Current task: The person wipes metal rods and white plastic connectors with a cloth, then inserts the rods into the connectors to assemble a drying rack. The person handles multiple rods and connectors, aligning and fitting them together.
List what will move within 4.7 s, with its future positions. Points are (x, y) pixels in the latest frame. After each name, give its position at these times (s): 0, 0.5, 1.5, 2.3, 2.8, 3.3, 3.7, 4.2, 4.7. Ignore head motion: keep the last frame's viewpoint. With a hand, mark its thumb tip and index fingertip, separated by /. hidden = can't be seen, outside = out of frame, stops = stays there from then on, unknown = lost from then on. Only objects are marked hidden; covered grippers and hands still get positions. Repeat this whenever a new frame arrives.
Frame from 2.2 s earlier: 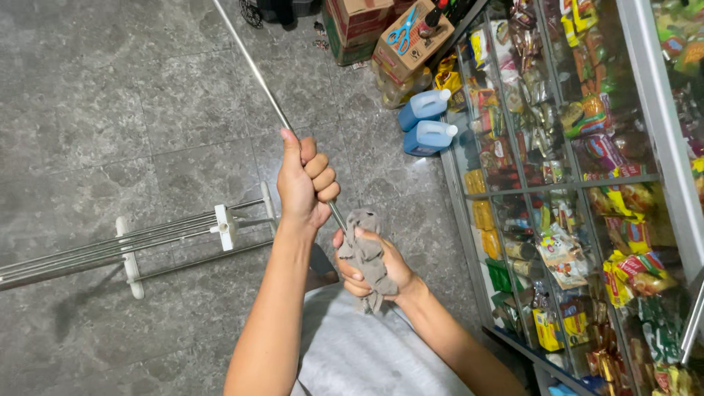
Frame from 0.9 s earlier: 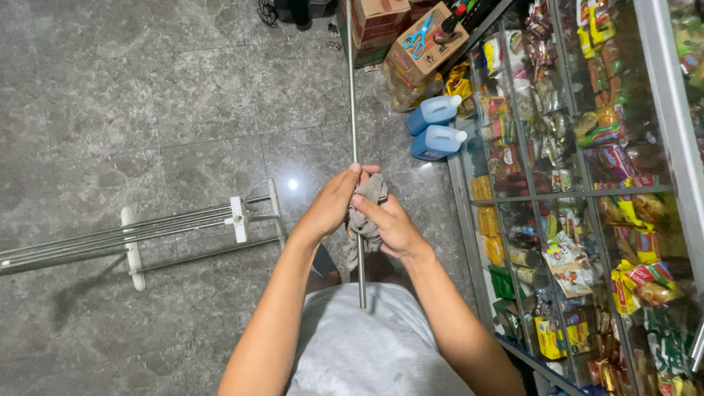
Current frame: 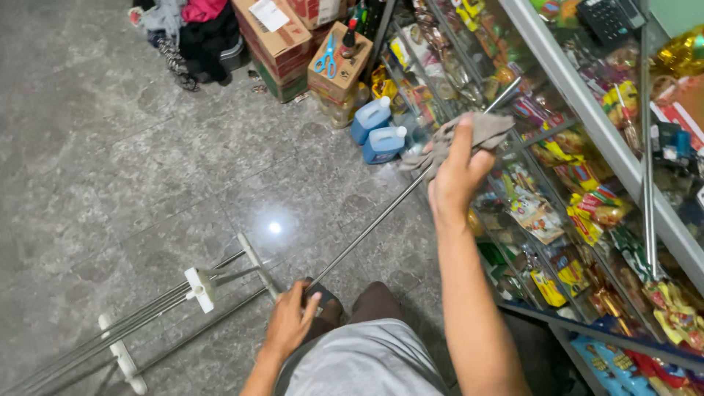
gray cloth: (462, 140) (600, 268) (622, 120) (599, 66) stops
metal rod: (407, 191) (449, 284) (518, 140) (575, 101) (668, 224) (581, 309) (568, 332) (513, 340) (305, 391)
white plastic connector bar: hidden outside outside outside outside (659, 305) (693, 355) (581, 380) (455, 352)
left hand: (316, 298)/(308, 288) (387, 292)/(376, 292) (516, 171)/(521, 178) (574, 149)/(578, 157) (635, 274)/(626, 265) (564, 342)/(557, 349) (554, 362)/(547, 365) (505, 395)/(501, 366) outside/(393, 376)
right hand: (467, 120)/(459, 122) (621, 258)/(611, 247) (593, 139)/(629, 126) (564, 190)/(564, 174) outside (701, 366)/outside outside outside (558, 366)/(537, 358)

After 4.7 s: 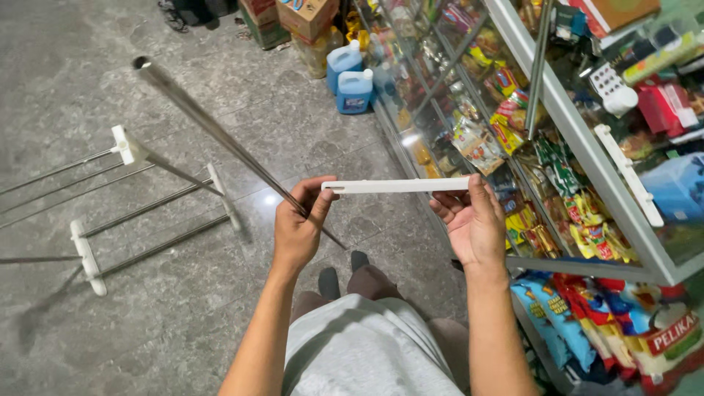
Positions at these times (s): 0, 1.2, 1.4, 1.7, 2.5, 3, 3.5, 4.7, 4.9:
metal rod: (251, 163) (343, 179) (325, 182) (290, 197) (230, 245) (240, 234) (243, 247) (248, 278) (243, 285)
white plastic connector bar: (396, 186) (453, 128) (454, 145) (448, 164) (444, 189) (442, 208) (433, 207) (424, 189) (427, 187)
left hand: (329, 193)/(332, 179) (334, 189)/(340, 178) (321, 187)/(323, 180) (300, 196)/(300, 188) (309, 210)/(297, 207) (371, 191)/(355, 187) (360, 194)/(357, 207) (390, 188)/(374, 214) (395, 189)/(380, 217)
right hand: (480, 180)/(465, 181) (438, 94)/(436, 50) (442, 112)/(438, 71) (436, 133)/(435, 96) (427, 156)/(420, 124) (436, 162)/(426, 138) (426, 177)/(420, 151) stops

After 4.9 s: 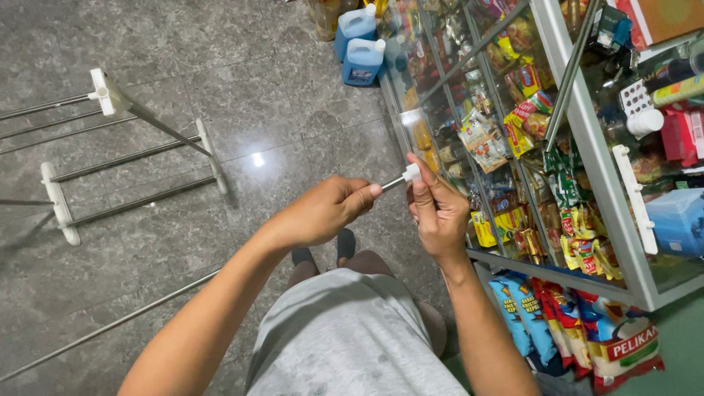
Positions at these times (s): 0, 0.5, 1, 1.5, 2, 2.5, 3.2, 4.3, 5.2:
metal rod: (211, 276) (272, 235) (294, 213) (315, 191) (336, 170) (293, 178) hidden (232, 265) (309, 291)
metal rod: (574, 75) (574, 75) (574, 75) outside (525, 4) (157, 49) (59, 195) (175, 301) (83, 355)
white plastic connector bar: (415, 189) (403, 188) (419, 145) (413, 128) (378, 47) (248, 12) (272, 121) (117, 135) (137, 187)
left hand: (381, 190)/(363, 216) (393, 177)/(390, 176) (387, 150)/(392, 143) (375, 137)/(382, 130) (330, 87)/(347, 86) (244, 103)/(270, 124) (257, 185)/(241, 146) (108, 206)/(136, 195) (131, 244)/(178, 227)
right hand: (415, 182)/(411, 157) (427, 183)/(432, 154) (533, 112)/(535, 115) (533, 118)/(533, 118) (436, 191)/(437, 171) (349, 220)/(348, 207) (326, 167)/(323, 126) (251, 236)/(246, 224) (261, 245)/(217, 234)

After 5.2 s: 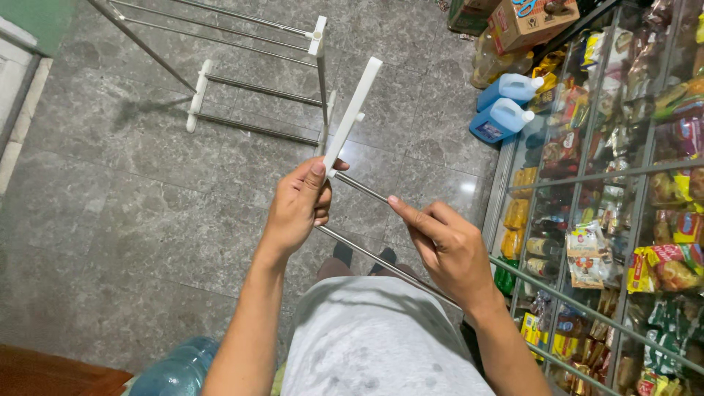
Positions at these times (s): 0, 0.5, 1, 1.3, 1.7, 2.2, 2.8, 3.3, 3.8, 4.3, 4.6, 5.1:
metal rod: (429, 290) (512, 325) (442, 298) (441, 294) (489, 305) (493, 274) (490, 298) (418, 261) (487, 248) (495, 265) (499, 270) (473, 211)
metal rod: (495, 262) (504, 271) (505, 268) (497, 280) (502, 269) (513, 249) (491, 273) (469, 256) (508, 236) (510, 241) (524, 249) (510, 185)
metal rod: outside outside outside outside outside outside outside outside outside outside outside (382, 77)
white plastic connector bar: (348, 123) (352, 125) (360, 134) (371, 140) (366, 144) (350, 148) (374, 172) (426, 163) (510, 207) (506, 187) (523, 172) (520, 135)
left hand: (318, 164)/(347, 171) (325, 167)/(354, 172) (329, 174)/(356, 177) (338, 172)/(344, 191) (328, 160)/(335, 207) (322, 180)/(337, 214) (345, 189)/(338, 223) (424, 188)/(407, 179) (501, 225)/(474, 220) (499, 210)/(493, 177) (513, 205)/(515, 196) (503, 165)/(489, 187)
right hand: (409, 228)/(392, 198) (404, 234)/(395, 204) (404, 223)/(408, 214) (394, 228)/(404, 220) (394, 220)/(402, 212) (389, 222)/(400, 215) (391, 230)/(396, 239) (401, 231)/(399, 219) (691, 261)/outside (671, 260)/(682, 256) (565, 275)/(558, 269) (466, 275)/(470, 260)

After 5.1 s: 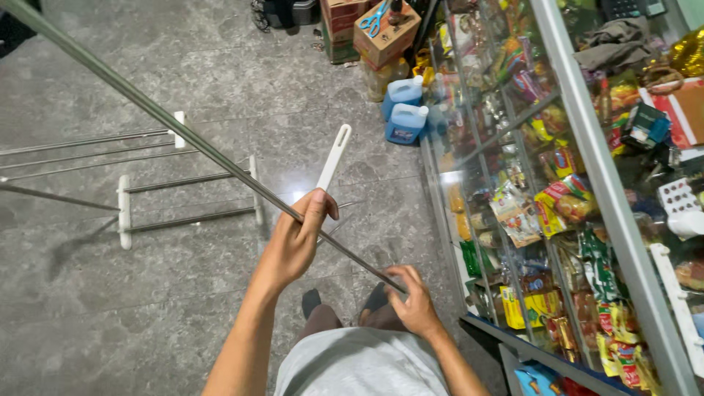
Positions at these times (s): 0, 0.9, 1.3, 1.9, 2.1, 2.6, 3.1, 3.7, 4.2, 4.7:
metal rod: (322, 241) (236, 273) (186, 237) (238, 310) (278, 331) (289, 344) (311, 354) (309, 359) (336, 380) (390, 353)
metal rod: (344, 206) (248, 251) (189, 217) (241, 282) (305, 306) (344, 320) (359, 332) (358, 340) (320, 350) (388, 329)
metal rod: (215, 154) (240, 249) (232, 289) (165, 346) (150, 347) (160, 367) (175, 363) (168, 380) (259, 370) (217, 345)
white plastic connector bar: (331, 163) (236, 211) (165, 209) (113, 268) (132, 280) (151, 279) (167, 276) (181, 270) (206, 279) (211, 293)
left hand: (323, 195)/(333, 213) (222, 239)/(215, 226) (169, 238)/(157, 218) (109, 282)/(134, 276) (121, 297)/(159, 286) (140, 298)/(179, 286) (155, 294)/(193, 284) (168, 287)/(204, 278) (185, 290)/(229, 291) (199, 266)/(215, 314)
right hand: (390, 285)/(390, 269) (325, 247)/(324, 219) (305, 265)/(295, 249) (261, 275)/(227, 260) (257, 284)/(223, 271) (272, 294)/(237, 277) (281, 293)/(246, 279) (277, 293)/(251, 279) (291, 305)/(293, 293) (277, 301)/(289, 291)

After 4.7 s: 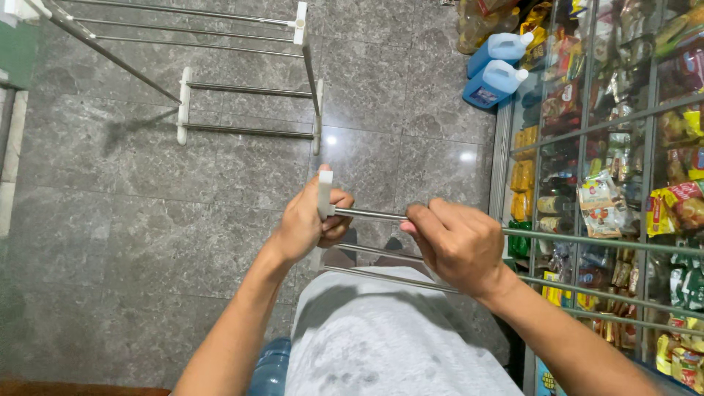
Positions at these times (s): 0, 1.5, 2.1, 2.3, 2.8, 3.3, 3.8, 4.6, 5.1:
metal rod: (517, 301) (395, 241) (527, 228) (555, 211) (582, 205) (560, 224) (664, 285) (601, 184) (443, 146)
metal rod: (519, 278) (402, 233) (527, 196) (541, 171) (560, 156) (530, 184) (623, 271) (555, 198) (415, 177)
metal rod: (515, 232) (504, 219) (506, 155) (489, 135) (506, 114) (514, 143) (570, 234) (497, 207) (381, 215)
white plastic connector bar: (324, 200) (341, 223) (295, 227) (305, 217) (400, 233) (473, 264) (558, 279) stops
white plastic connector bar: hidden hidden outside outside outside outside outside outside (605, 278)
left hand: (321, 169)/(323, 222) (331, 189)/(338, 237) (278, 177)/(287, 215) (285, 182)/(301, 205) (360, 175)/(370, 185) (542, 187)/(560, 142) (610, 244)/(607, 258) (524, 185)/(534, 182) (304, 150)/(351, 135)
right hand: (401, 224)/(414, 217) (399, 211)/(409, 224) (568, 217)/(558, 202) (558, 206)/(559, 195) (530, 220)/(530, 206) (529, 247)/(525, 235) (599, 305)/(626, 286) outside (565, 299)/(559, 295)

